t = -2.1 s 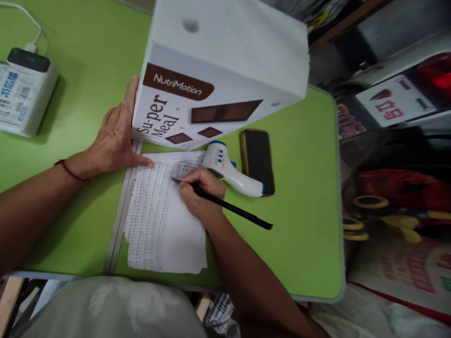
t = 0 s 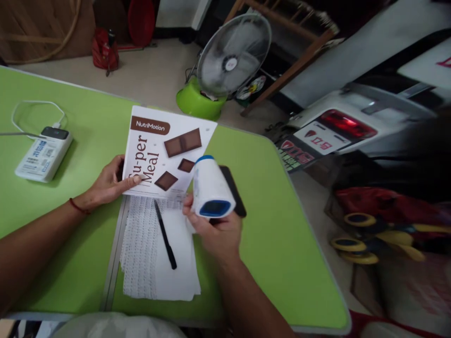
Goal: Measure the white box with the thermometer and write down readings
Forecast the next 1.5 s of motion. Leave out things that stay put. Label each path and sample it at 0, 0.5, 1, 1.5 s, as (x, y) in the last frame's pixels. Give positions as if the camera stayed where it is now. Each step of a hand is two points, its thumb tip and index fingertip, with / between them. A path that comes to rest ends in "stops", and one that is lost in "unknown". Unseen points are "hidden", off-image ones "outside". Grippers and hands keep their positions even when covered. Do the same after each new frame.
white and blue infrared thermometer: (211, 191) (190, 191) stops
left hand: (143, 179)/(136, 162) (145, 186)/(140, 162) (145, 192)/(143, 161) (145, 192)/(141, 163)
right hand: (184, 208)/(190, 203) (175, 209)/(171, 203) (172, 208)/(169, 202) (173, 210)/(167, 204)

